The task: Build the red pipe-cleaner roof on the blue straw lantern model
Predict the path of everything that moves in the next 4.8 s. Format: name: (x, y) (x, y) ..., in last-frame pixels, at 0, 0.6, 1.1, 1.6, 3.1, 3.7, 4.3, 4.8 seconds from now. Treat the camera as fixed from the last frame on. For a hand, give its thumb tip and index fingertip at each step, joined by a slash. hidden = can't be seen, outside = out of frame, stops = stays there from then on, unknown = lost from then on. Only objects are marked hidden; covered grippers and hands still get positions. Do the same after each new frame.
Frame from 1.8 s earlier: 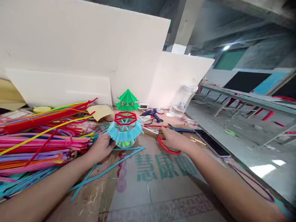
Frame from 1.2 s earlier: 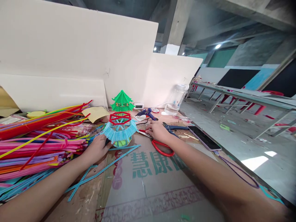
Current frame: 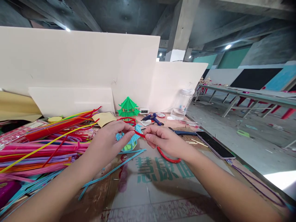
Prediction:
short red pipe cleaner: (140, 134) (134, 143) (123, 144) (128, 131) (125, 133) (129, 131) (136, 132) (135, 133)
small metal needle-nose pliers: hidden hidden (160, 135) (164, 114) (147, 133) (149, 130) (149, 133) (148, 133)
right hand: (145, 135)/(147, 141) (148, 128)/(146, 129) (158, 136)/(159, 137) (165, 117)/(160, 112) (150, 139)/(148, 129) (153, 137)/(151, 125) (152, 139)/(150, 128) (151, 139)/(148, 129)

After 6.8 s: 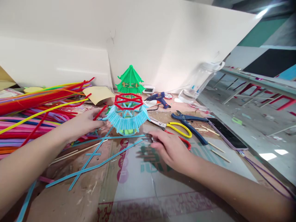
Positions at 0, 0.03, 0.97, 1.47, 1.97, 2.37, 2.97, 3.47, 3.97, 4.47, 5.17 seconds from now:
short red pipe cleaner: (101, 114) (101, 114) (105, 123) stops
small metal needle-nose pliers: (150, 139) (152, 138) (155, 135) (153, 138) (152, 139) stops
right hand: (151, 143)/(147, 137) (152, 142)/(146, 139) (159, 134)/(149, 143) (156, 136)/(152, 147) (154, 139)/(151, 150) (155, 138)/(151, 149) (154, 140)/(149, 149) stops

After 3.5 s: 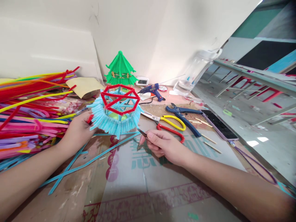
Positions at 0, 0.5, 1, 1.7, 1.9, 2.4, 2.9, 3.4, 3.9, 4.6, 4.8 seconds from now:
small metal needle-nose pliers: (144, 134) (143, 134) (144, 134) (143, 135) (143, 135) (144, 135) (143, 135) (142, 142) (145, 132) (144, 134) (141, 140)
right hand: (146, 133)/(141, 144) (146, 134)/(141, 145) (146, 134)/(141, 144) (145, 135)/(140, 145) (145, 136)/(140, 145) (146, 134)/(140, 144) (146, 135)/(140, 144) (144, 139)/(137, 148) (148, 133)/(140, 142) (148, 134)/(140, 143) (143, 140)/(137, 149)

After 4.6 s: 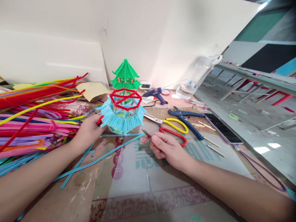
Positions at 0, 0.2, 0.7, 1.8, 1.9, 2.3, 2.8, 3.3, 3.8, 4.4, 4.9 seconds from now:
short red pipe cleaner: (99, 120) (99, 123) (99, 123) (102, 126) stops
small metal needle-nose pliers: (148, 135) (145, 141) (144, 143) (148, 136) (148, 135) (149, 135) (149, 135) (150, 135) (147, 137) stops
right hand: (151, 135)/(144, 144) (147, 140)/(141, 149) (145, 140)/(140, 150) (149, 133)/(144, 142) (149, 133)/(143, 142) (149, 133)/(144, 140) (150, 132)/(143, 139) (149, 132)/(144, 140) (147, 135)/(142, 145) stops

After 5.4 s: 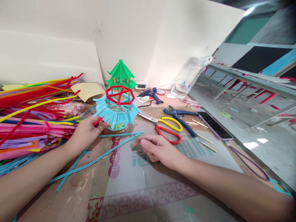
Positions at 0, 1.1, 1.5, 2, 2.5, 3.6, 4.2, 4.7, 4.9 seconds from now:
short red pipe cleaner: (98, 121) (103, 126) (105, 128) (101, 123) (104, 124) (107, 131) stops
small metal needle-nose pliers: (139, 140) (136, 142) (137, 140) (137, 138) (139, 135) (144, 131) stops
right hand: (141, 139)/(135, 146) (138, 142)/(133, 151) (139, 139)/(135, 149) (140, 139)/(133, 148) (142, 135)/(138, 144) (145, 129)/(141, 138) stops

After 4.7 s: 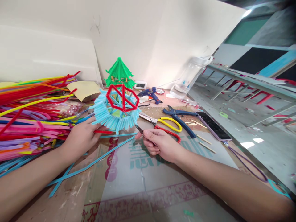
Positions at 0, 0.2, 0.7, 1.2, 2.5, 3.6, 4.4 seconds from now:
left hand: (99, 129)/(103, 127) (99, 129)/(104, 127) (99, 129)/(102, 129) (99, 128)/(103, 127) (106, 127)/(107, 126) (103, 129)/(105, 128) (103, 129)/(105, 128)

